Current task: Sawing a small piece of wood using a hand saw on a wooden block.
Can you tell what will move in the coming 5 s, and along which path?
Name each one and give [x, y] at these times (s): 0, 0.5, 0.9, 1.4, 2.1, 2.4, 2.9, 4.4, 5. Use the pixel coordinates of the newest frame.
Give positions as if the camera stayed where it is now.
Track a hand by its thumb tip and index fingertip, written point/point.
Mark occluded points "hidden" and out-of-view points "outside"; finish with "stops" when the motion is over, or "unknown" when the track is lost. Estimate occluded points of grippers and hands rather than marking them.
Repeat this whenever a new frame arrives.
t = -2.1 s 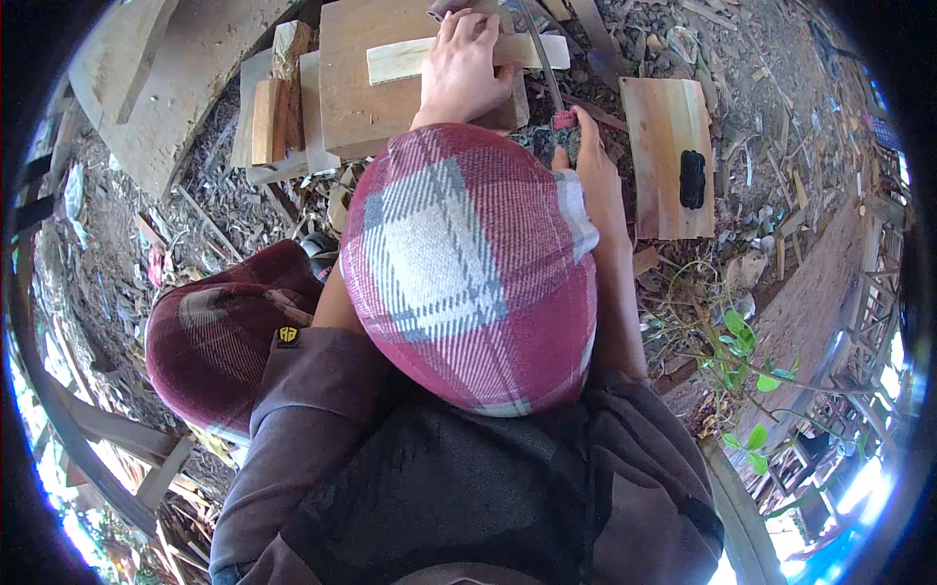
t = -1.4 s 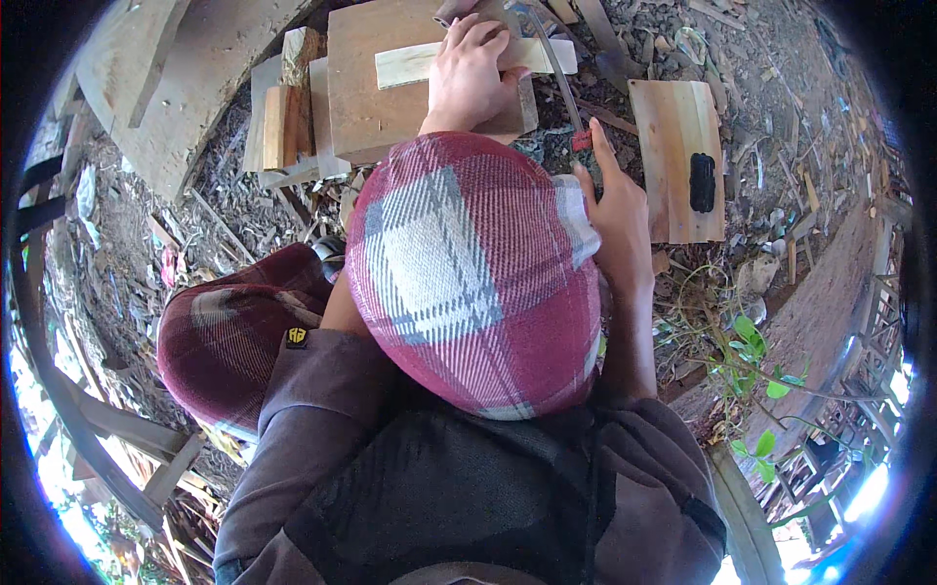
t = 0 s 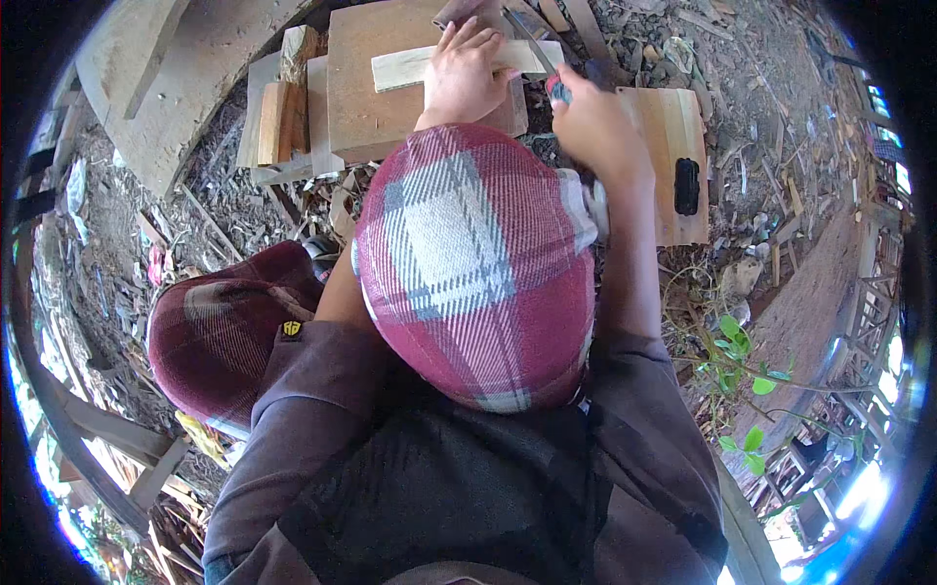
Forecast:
hand saw with red collar and cloth-wrapped handle: [553, 80] [552, 71] [558, 78] [559, 101] [568, 94] [557, 98] [555, 67] [574, 116] [558, 103]
right hand: [562, 107]/[561, 68] [555, 99]/[565, 66] [561, 107]/[566, 70] [570, 130]/[582, 90] [567, 121]/[575, 83] [557, 131]/[570, 90] [562, 97]/[572, 59] [576, 142]/[586, 101] [560, 134]/[569, 87]

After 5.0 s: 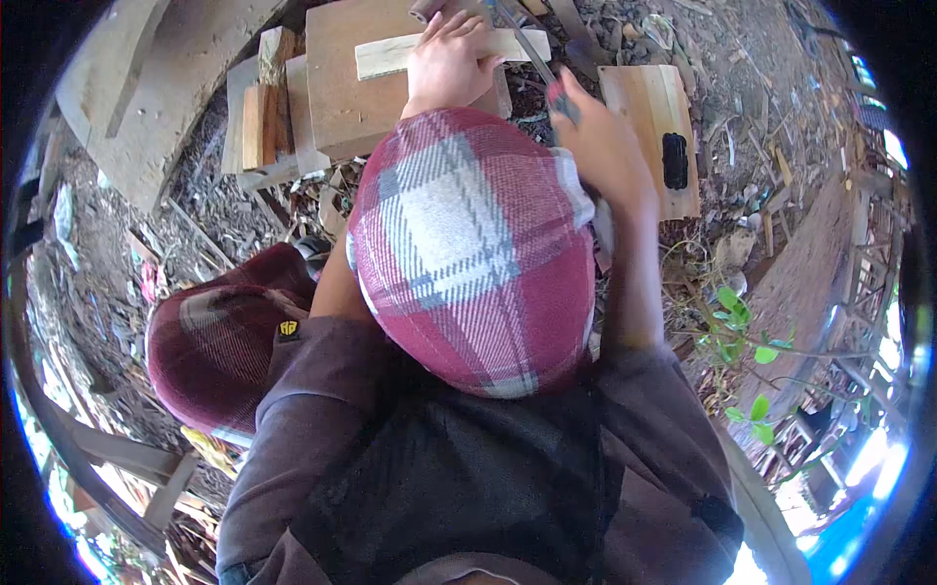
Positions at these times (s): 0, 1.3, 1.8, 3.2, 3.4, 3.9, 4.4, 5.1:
hand saw with red collar and cloth-wrapped handle: [553, 86] [546, 76] [566, 95] [565, 108] [550, 65] [556, 98] [564, 109] [552, 55]
right hand: [557, 117]/[563, 70] [548, 107]/[557, 68] [569, 128]/[581, 84] [566, 139]/[580, 99] [553, 95]/[566, 57] [558, 130]/[570, 87] [563, 145]/[575, 100] [553, 81]/[561, 45]

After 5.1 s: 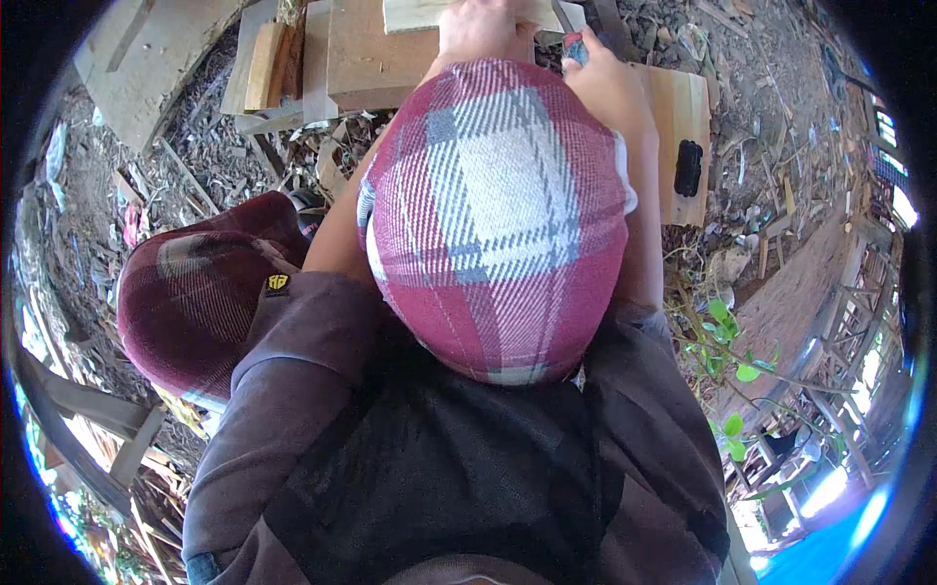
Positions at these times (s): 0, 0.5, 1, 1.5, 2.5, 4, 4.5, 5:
hand saw with red collar and cloth-wrapped handle: [572, 37] [583, 43] [596, 75] [567, 24] [576, 37] [642, 101] [627, 98] [594, 99]
small pale wood strip: [483, 13] [486, 12] [490, 13] [481, 15] [491, 12] [479, 4] [478, 10] [494, 32]
left hand: [526, 25]/outside [531, 28]/outside [532, 30]/[533, 1] [533, 31]/outside [532, 25]/outside [501, 11]/outside [503, 7]/outside [517, 53]/[508, 8]
right hand: [570, 62]/[583, 29] [583, 67]/[590, 34] [598, 109]/[610, 65] [572, 50]/[569, 53] [564, 59]/[579, 36] [625, 121]/[658, 106] [609, 120]/[640, 104] [577, 119]/[607, 101]

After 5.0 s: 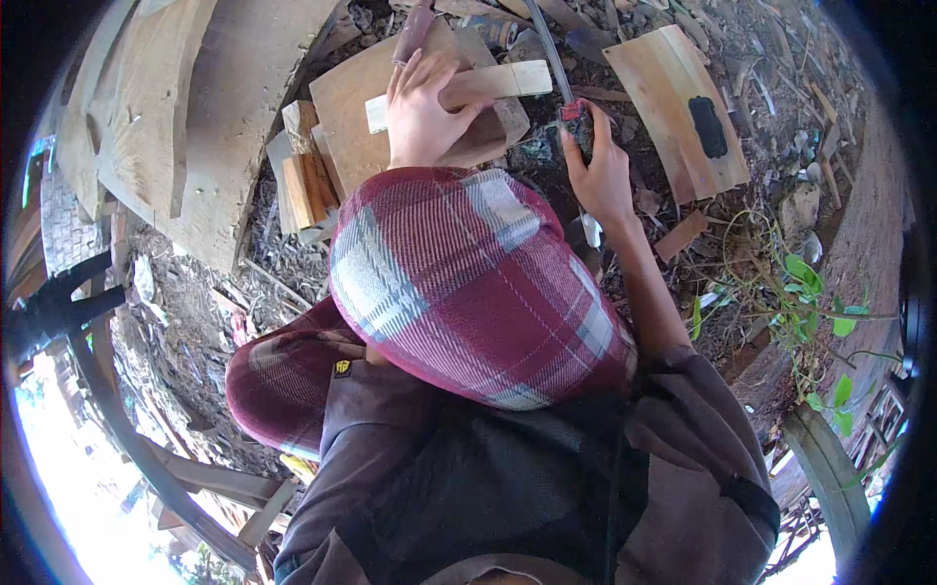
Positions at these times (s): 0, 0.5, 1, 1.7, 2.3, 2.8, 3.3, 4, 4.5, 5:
hand saw with red collar and cloth-wrapped handle: [571, 108] [551, 129] [564, 148] [565, 140] [562, 137] [560, 139] [539, 130] [565, 136] [559, 131] [557, 121]
right hand: [565, 135]/[585, 103] [554, 155]/[566, 123] [568, 173]/[580, 142] [569, 165]/[579, 137] [568, 176]/[579, 146] [559, 171]/[573, 148] [532, 148]/[543, 131] [558, 168]/[571, 154] [566, 182]/[577, 166] [560, 146]/[572, 130]

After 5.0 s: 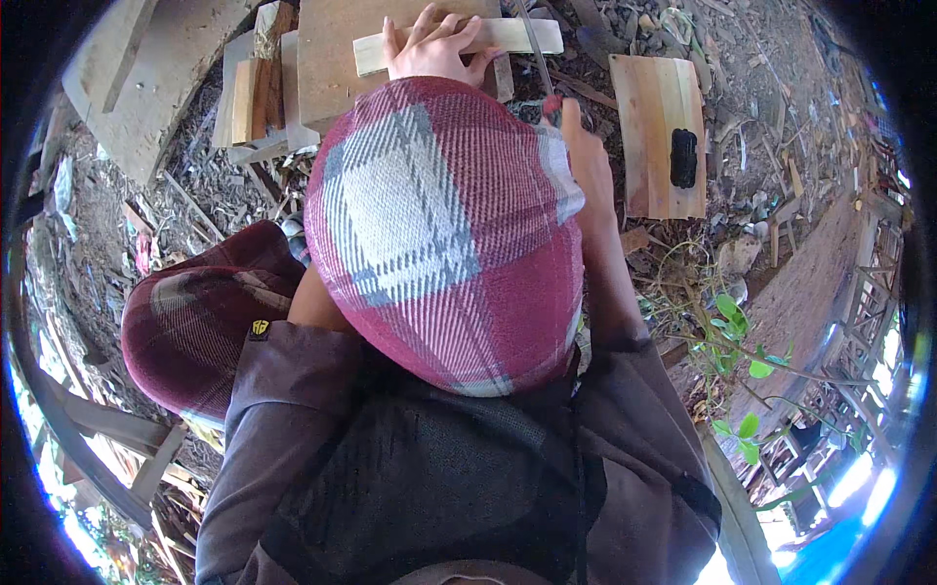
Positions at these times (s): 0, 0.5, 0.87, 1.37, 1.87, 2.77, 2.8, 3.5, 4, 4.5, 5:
hand saw with red collar and cloth-wrapped handle: [550, 102] [555, 117] [553, 113] [550, 98] [546, 66] [570, 75] [562, 63] [543, 59] [592, 96] [546, 30] [560, 38]
left hand: [493, 53]/[479, 20] [491, 47]/[479, 21] [484, 51]/[471, 21] [477, 42]/[471, 17] [482, 47]/[488, 22] [485, 45]/[483, 21] [486, 45]/[484, 21] [483, 24]/outside [494, 21]/outside [497, 23]/outside [498, 20]/outside
right hand: [545, 127]/[561, 116] [552, 155]/[565, 141] [554, 140]/[566, 131] [556, 128]/[566, 114] [547, 95]/[561, 86] [565, 101]/[578, 86] [557, 87]/[572, 73] [546, 86]/[564, 60] [611, 114]/[608, 86] [554, 51]/[548, 27] [562, 65]/[556, 33]

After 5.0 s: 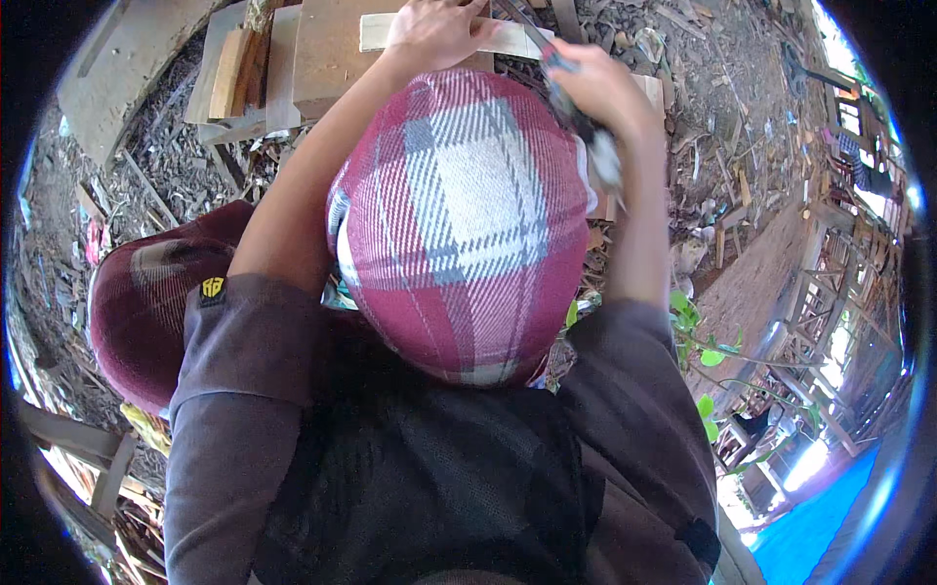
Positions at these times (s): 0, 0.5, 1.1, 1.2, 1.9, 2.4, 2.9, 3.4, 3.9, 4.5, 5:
hand saw with red collar and cloth-wrapped handle: [549, 51] [555, 71] [558, 58] [531, 35] [587, 122] [597, 102] [538, 50] [582, 113] [534, 62] [552, 77] [537, 54]
left hand: [492, 27]/outside [488, 24]/outside [491, 28]/outside [489, 27]/outside [495, 33]/outside [505, 71]/outside [500, 64]/outside [491, 62]/outside [491, 66]/outside [504, 60]/outside [493, 55]/outside
right hand: [549, 76]/[545, 45] [558, 98]/[559, 64] [557, 83]/[552, 52] [535, 56]/[530, 30] [601, 147]/[601, 105] [612, 125]/[603, 93] [549, 59]/[550, 61] [590, 137]/[585, 98] [537, 77]/[529, 59] [558, 101]/[554, 71] [542, 70]/[540, 44]

